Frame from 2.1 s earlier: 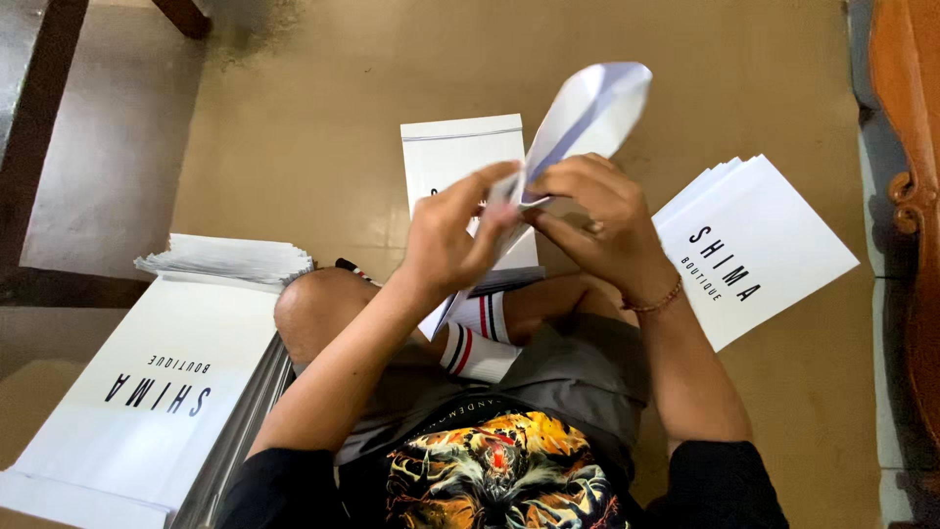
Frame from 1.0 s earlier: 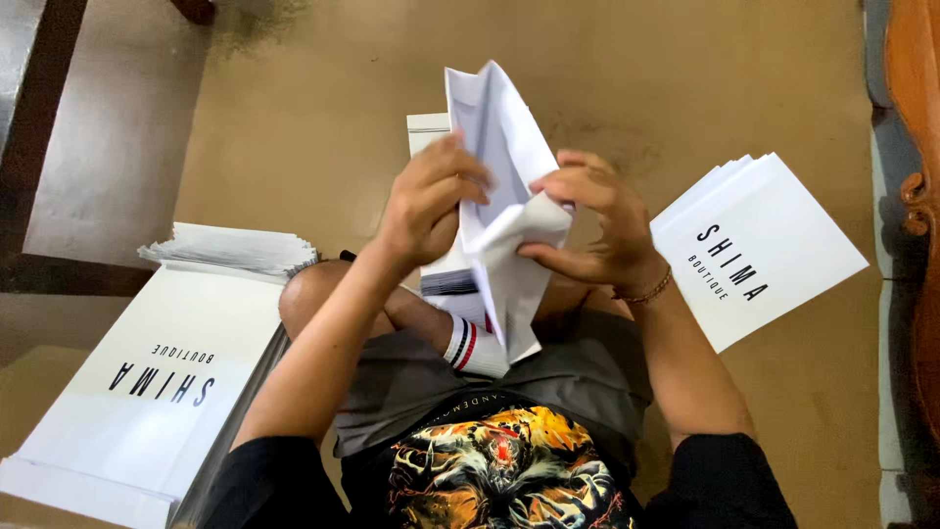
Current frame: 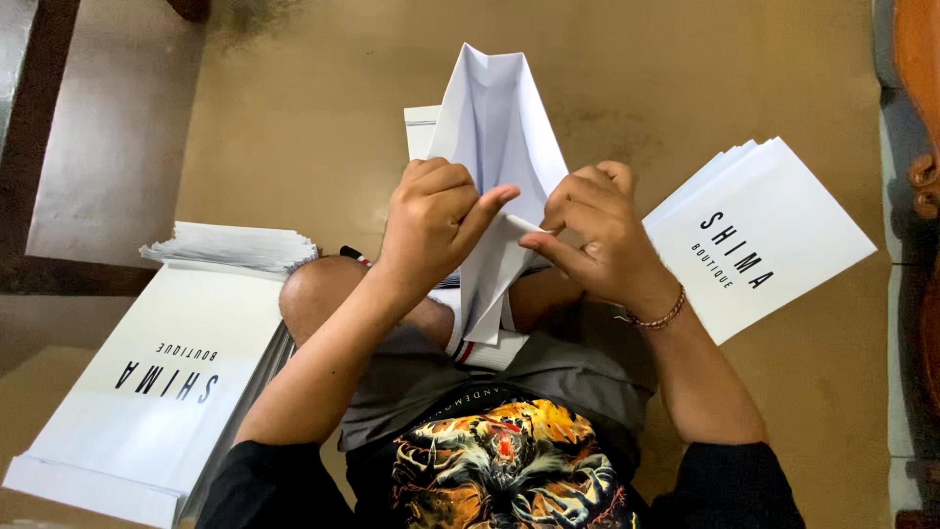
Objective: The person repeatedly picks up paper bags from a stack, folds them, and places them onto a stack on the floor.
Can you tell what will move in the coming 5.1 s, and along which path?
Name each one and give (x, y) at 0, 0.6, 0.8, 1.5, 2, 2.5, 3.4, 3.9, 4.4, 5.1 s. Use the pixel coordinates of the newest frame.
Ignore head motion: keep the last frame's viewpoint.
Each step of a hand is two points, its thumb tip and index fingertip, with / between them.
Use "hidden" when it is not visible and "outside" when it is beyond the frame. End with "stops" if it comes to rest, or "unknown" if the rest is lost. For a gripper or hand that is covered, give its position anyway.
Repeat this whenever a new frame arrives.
white SHIMA paper bag: (496, 191) (548, 198) (565, 230) (580, 174) (769, 217) (737, 241) (730, 225) stops
white SHIMA paper bag: (421, 135) (421, 135) (421, 135) (421, 135) (421, 135) (494, 181) (426, 170) (355, 202) (414, 212) (412, 193)
left hand: (510, 190)/(463, 225) (511, 211)/(506, 152) (547, 288)/(549, 209) (386, 143)/(368, 151) (433, 185)/(426, 163) (417, 230)/(396, 215) (429, 198)/(392, 132) (428, 181)/(430, 189) (452, 256)/(419, 226) (400, 217)/(413, 188)
right hand: (519, 235)/(551, 240) (562, 233)/(552, 236) (531, 230)/(542, 197) (620, 186)/(672, 183) (794, 274)/(831, 275) (750, 271)/(806, 267) (542, 176)/(514, 139) (526, 205)/(513, 198) (530, 226)/(570, 207) (550, 207)/(556, 183)

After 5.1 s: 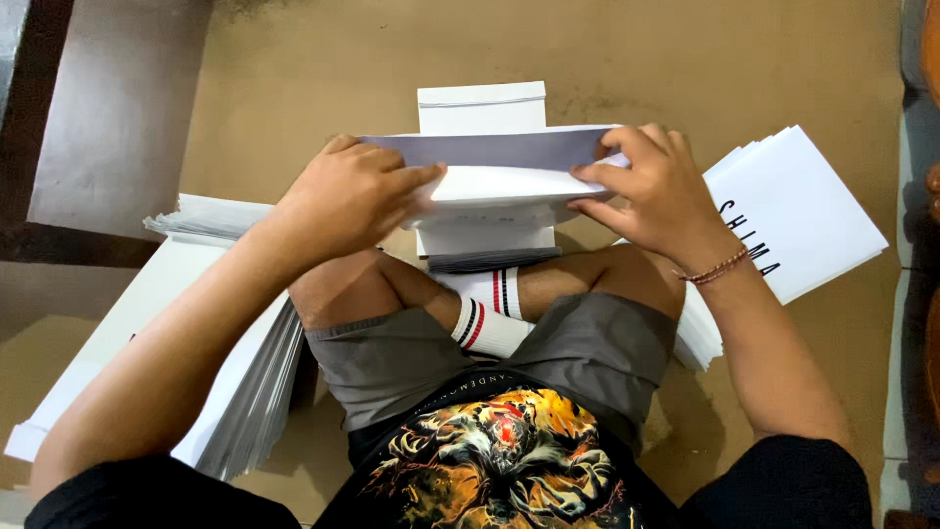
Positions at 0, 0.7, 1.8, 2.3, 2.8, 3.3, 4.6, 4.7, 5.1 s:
white SHIMA paper bag: (499, 191) (480, 185) (522, 167) (556, 156) (587, 166) (523, 147) (582, 209) (604, 191) (592, 224)
left hand: (424, 204)/(438, 175) (421, 190)/(405, 190) (527, 215)/(491, 213) (523, 151)/(489, 102) (495, 135)/(493, 141) (469, 165)/(488, 191) (584, 250)/(569, 192) (559, 215)/(559, 206) (460, 146)/(441, 145)
right hand: (574, 200)/(583, 176) (563, 169)/(558, 170) (583, 211)/(553, 201) (562, 184)/(561, 192) (658, 165)/(683, 176) (554, 226)/(601, 122) (557, 213)/(559, 182) (576, 197)/(586, 192) (717, 167)/(737, 189)

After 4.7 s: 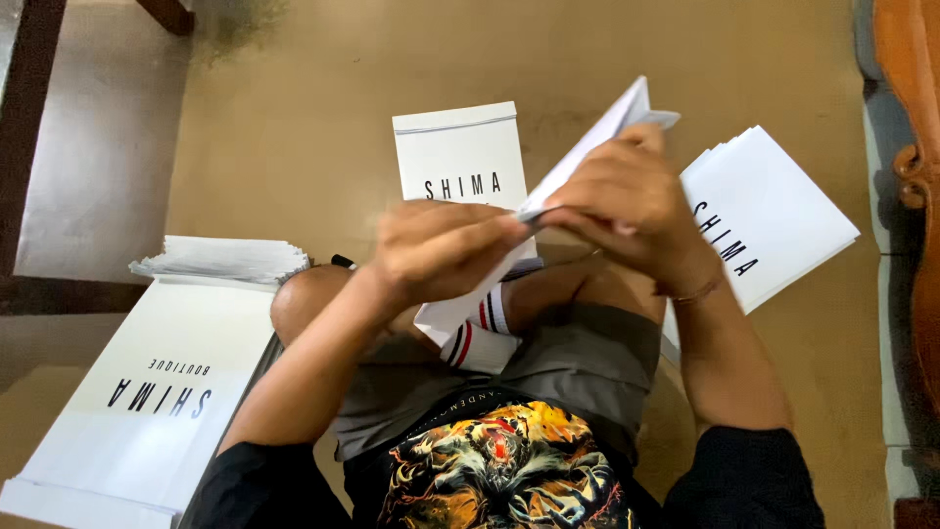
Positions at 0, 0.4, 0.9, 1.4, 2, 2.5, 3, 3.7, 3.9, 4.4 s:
white SHIMA paper bag: (536, 213) (525, 245) (752, 158) (732, 242) (740, 229) stops
white SHIMA paper bag: (461, 176) (461, 176) (461, 176) (459, 193) (485, 181) (469, 221) (452, 220) (475, 205) (472, 207) (475, 187)
left hand: (521, 233)/(519, 225) (420, 175)/(404, 174) (428, 155)/(425, 143) (432, 235)/(398, 223) (418, 224)/(410, 215) (436, 242)/(421, 179) (419, 174)/(423, 157) (390, 211)/(405, 196) (385, 207)/(406, 186) (435, 220)/(416, 225)
right hand: (537, 214)/(547, 209) (672, 176)/(696, 194) (819, 204)/(871, 181) (760, 287)/(793, 276) (567, 178)/(581, 114) (537, 195)/(516, 157) (525, 241)/(520, 236) (579, 198)/(569, 187) (569, 193)/(557, 179) (458, 220)/(450, 210)

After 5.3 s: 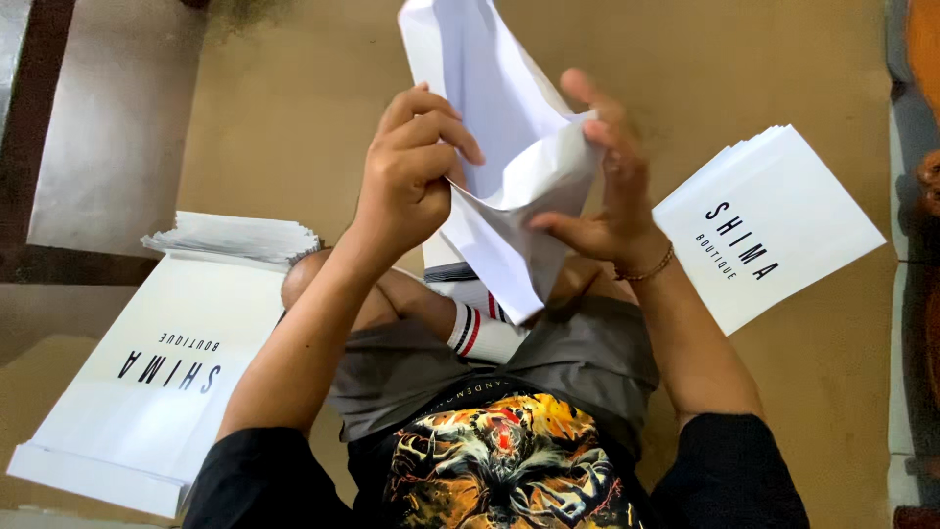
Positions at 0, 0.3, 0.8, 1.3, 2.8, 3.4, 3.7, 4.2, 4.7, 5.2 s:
white SHIMA paper bag: (507, 169) (517, 196) (515, 161) (537, 177) (504, 190) (537, 201) (564, 215) (564, 255) (801, 158) (740, 240)
white SHIMA paper bag: (444, 256) (444, 256) (444, 256) (444, 256) (444, 256) (444, 256) (444, 256) (444, 256) (444, 256) (470, 177)
left hand: (450, 142)/(460, 191) (453, 233)/(472, 204) (520, 198)/(470, 223) (502, 168)/(504, 144) (497, 215)/(492, 203) (513, 199)/(481, 136) (570, 267)/(551, 220) (458, 142)/(434, 143) (448, 129)/(444, 109) (435, 223)/(397, 207)
right hand: (524, 217)/(583, 122) (558, 246)/(580, 192) (531, 181)/(578, 221) (555, 198)/(541, 180) (518, 221)/(545, 215) (561, 240)/(556, 245) (541, 221)/(550, 202) (733, 192)/(735, 186) (854, 215)/(925, 180) (762, 290)/(800, 281)

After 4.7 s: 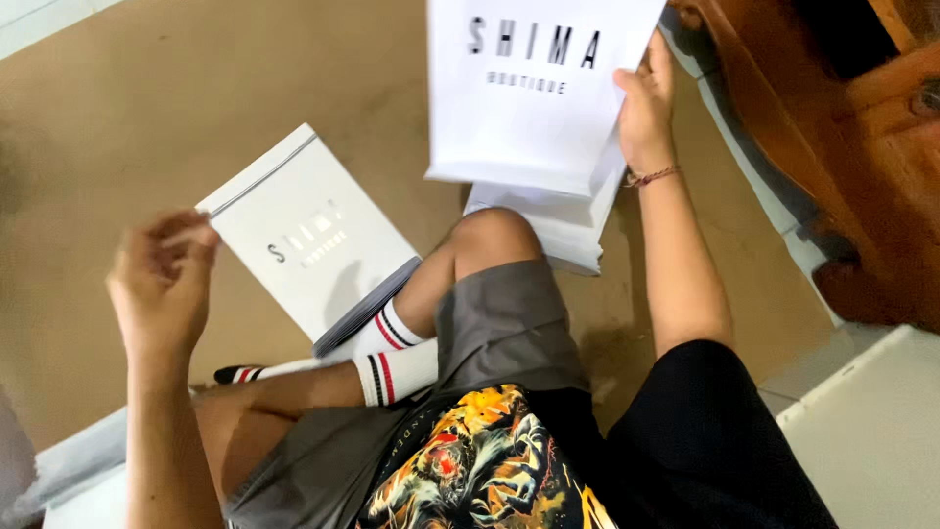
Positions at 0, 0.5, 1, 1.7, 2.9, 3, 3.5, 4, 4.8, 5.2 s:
white SHIMA paper bag: (532, 59) (569, 137) (547, 130) stops
white SHIMA paper bag: (308, 238) (315, 231) (321, 212) (278, 287) (266, 284) (271, 280) (261, 264) (250, 268) (259, 266) (246, 263)
left hand: (208, 233)/(191, 218) (317, 289)/(274, 297) (293, 284)/(279, 272) (243, 320)/(234, 271) (194, 334)/(197, 297) (199, 330)/(196, 290) (268, 322)/(251, 314) (235, 326)/(227, 331) (194, 272)/(245, 294) (275, 317)/(267, 316)
right hand: (614, 73)/(640, 14) (616, 164)/(640, 136) (426, 165)/(407, 112) (337, 240)/(299, 217) (368, 215)/(350, 212) (365, 203)/(346, 204) (341, 253)/(301, 244) (324, 218)/(331, 216) (344, 342)/(325, 256) (320, 278)/(316, 272)

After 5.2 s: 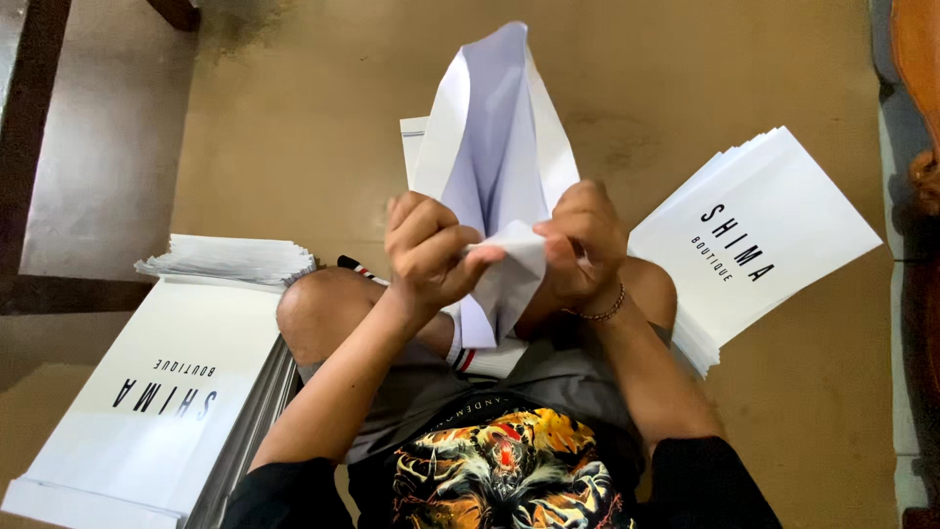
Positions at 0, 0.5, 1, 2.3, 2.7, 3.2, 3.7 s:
white SHIMA paper bag: (499, 198) (534, 189) (589, 196) (488, 206) (515, 220) (535, 261) (535, 206)
left hand: (501, 254)/(474, 247) (527, 212)/(478, 148) (529, 206)/(524, 204) (493, 207)/(454, 248) (520, 259)/(462, 267) (503, 247)/(503, 248) (340, 182)/(319, 211)
right hand: (550, 246)/(535, 237) (549, 244)/(564, 235) (607, 207)/(637, 211) (513, 242)/(547, 250) (529, 282)/(564, 284) (580, 216)/(571, 218) (617, 217)/(658, 204)

